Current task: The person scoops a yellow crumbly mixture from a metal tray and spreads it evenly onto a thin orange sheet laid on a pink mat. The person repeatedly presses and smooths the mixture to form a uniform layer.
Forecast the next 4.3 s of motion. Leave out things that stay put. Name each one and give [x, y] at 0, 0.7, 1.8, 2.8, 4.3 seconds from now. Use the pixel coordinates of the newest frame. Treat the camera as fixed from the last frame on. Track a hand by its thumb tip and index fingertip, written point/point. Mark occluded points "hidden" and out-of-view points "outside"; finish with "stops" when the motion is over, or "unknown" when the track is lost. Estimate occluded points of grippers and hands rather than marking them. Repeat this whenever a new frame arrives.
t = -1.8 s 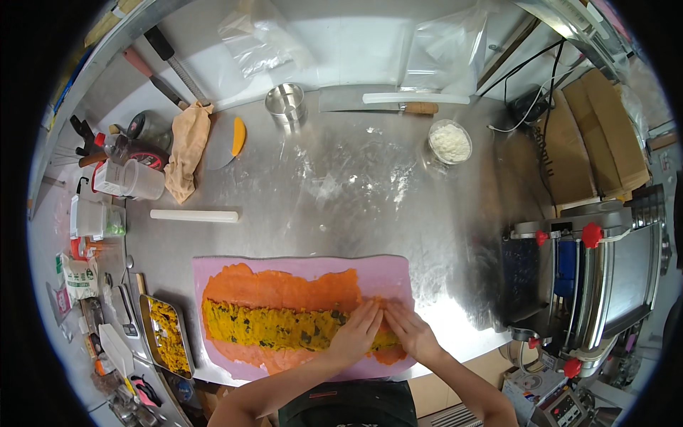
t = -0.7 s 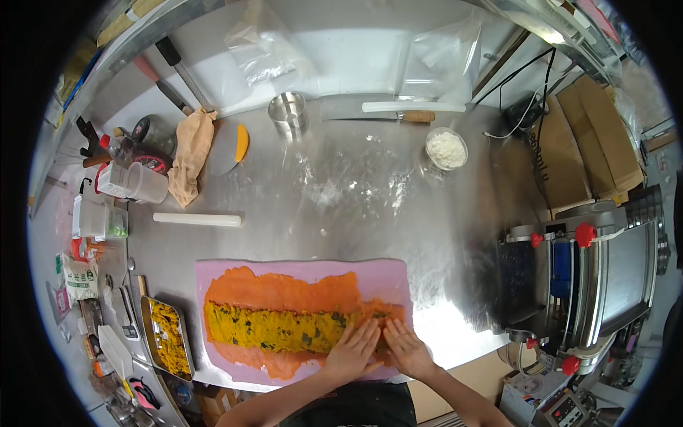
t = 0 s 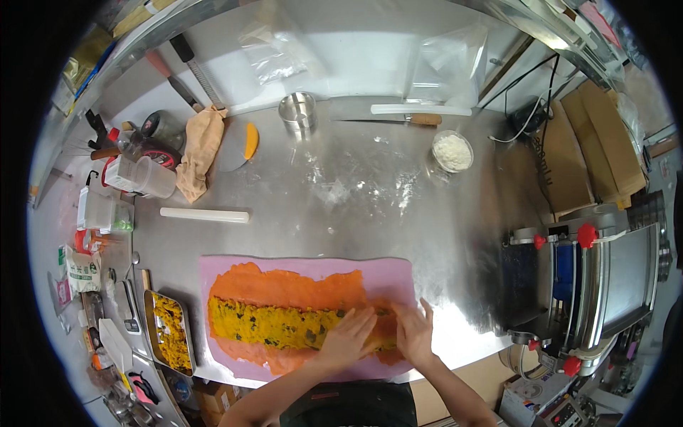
orange dough sheet: [309, 305] [298, 304] [295, 303] [301, 307] [300, 305]
left hand: [372, 340]/[369, 314] [341, 289]/[336, 275] [343, 303]/[341, 293] [344, 346]/[349, 319] [290, 282]/[287, 267]
right hand: [394, 319]/[391, 304] [355, 284]/[354, 273] [361, 300]/[358, 292] [367, 346]/[360, 321] [324, 293]/[331, 285]

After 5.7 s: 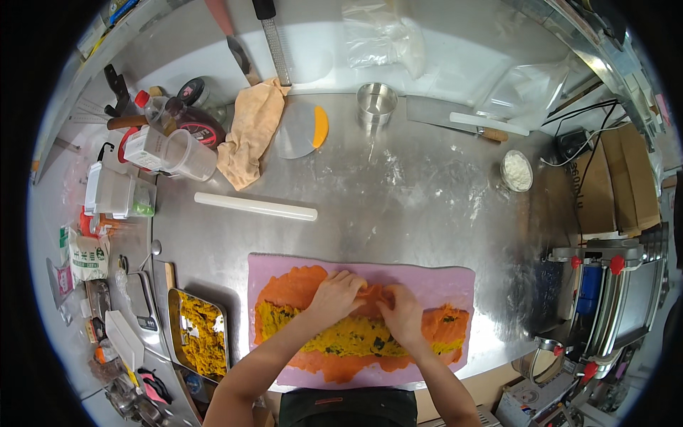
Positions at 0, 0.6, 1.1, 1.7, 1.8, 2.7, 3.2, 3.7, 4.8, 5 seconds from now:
orange dough sheet: [363, 310] [367, 315] [367, 325] [368, 324] [367, 325] [355, 331] [359, 325] [345, 324] [363, 324] [367, 323]
left hand: [363, 297]/[360, 290] [359, 311]/[363, 302] [359, 328]/[371, 314] [365, 337]/[373, 323] [366, 344]/[375, 327] [336, 319]/[331, 312] [337, 350]/[334, 327] [303, 297]/[303, 285] [314, 280]/[308, 269] [313, 281]/[308, 270]
right hand: [382, 300]/[387, 293] [388, 310]/[384, 304] [391, 327]/[380, 312] [391, 342]/[380, 322] [389, 346]/[380, 324] [354, 327]/[341, 312] [344, 360]/[342, 331] [348, 300]/[346, 286] [329, 279]/[336, 271] [327, 280]/[334, 272]

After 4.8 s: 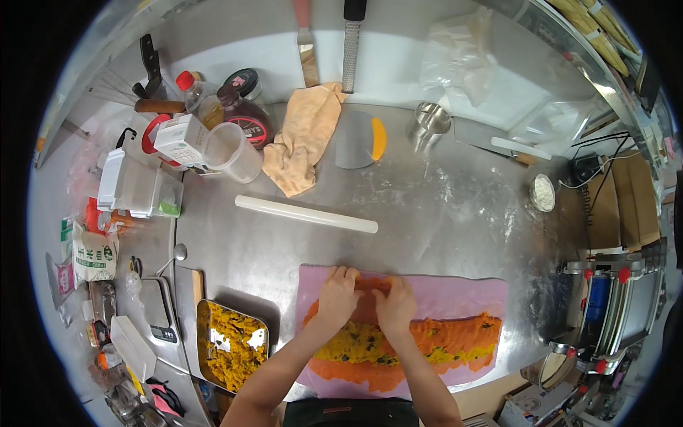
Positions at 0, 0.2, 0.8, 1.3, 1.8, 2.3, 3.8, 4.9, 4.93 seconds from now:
orange dough sheet: [411, 333] [414, 332] [415, 331] [398, 343] [405, 336] [404, 336] [393, 337] stops
left hand: [360, 291]/[356, 280] [359, 293]/[357, 281] [359, 296]/[357, 290] [355, 313]/[362, 303] [353, 339]/[366, 327] [363, 381]/[362, 343] [323, 301]/[324, 291] [324, 304]/[329, 296] [324, 305]/[329, 297]
right hand: [376, 291]/[384, 283] [375, 291]/[383, 284] [371, 296]/[376, 286] [381, 314]/[376, 304] [382, 344]/[374, 330] [367, 377]/[372, 346] [336, 308]/[346, 302] [334, 309]/[340, 298] [334, 309]/[340, 298]

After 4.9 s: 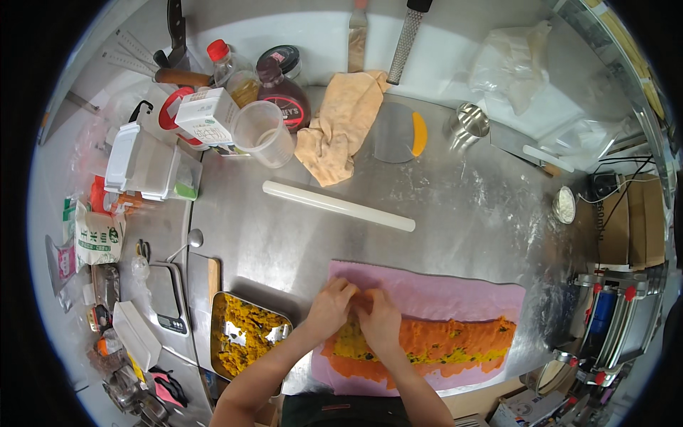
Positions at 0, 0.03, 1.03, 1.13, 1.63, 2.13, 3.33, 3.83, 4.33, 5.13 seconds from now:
left hand: [350, 300]/[356, 293] [350, 301]/[356, 293] [345, 306]/[356, 295] [343, 307]/[352, 298] [338, 335]/[348, 319] [359, 347]/[352, 315] [349, 337]/[359, 313] [336, 313]/[348, 301] [337, 330]/[349, 309] [410, 354]/[417, 314]
right hand: [360, 305]/[367, 294] [360, 305]/[367, 294] [360, 315]/[359, 309] [361, 316]/[360, 311] [358, 349]/[357, 328] [376, 330]/[371, 312] [364, 352]/[366, 331] [365, 354]/[364, 333] [355, 349]/[363, 327] [427, 347]/[451, 328]

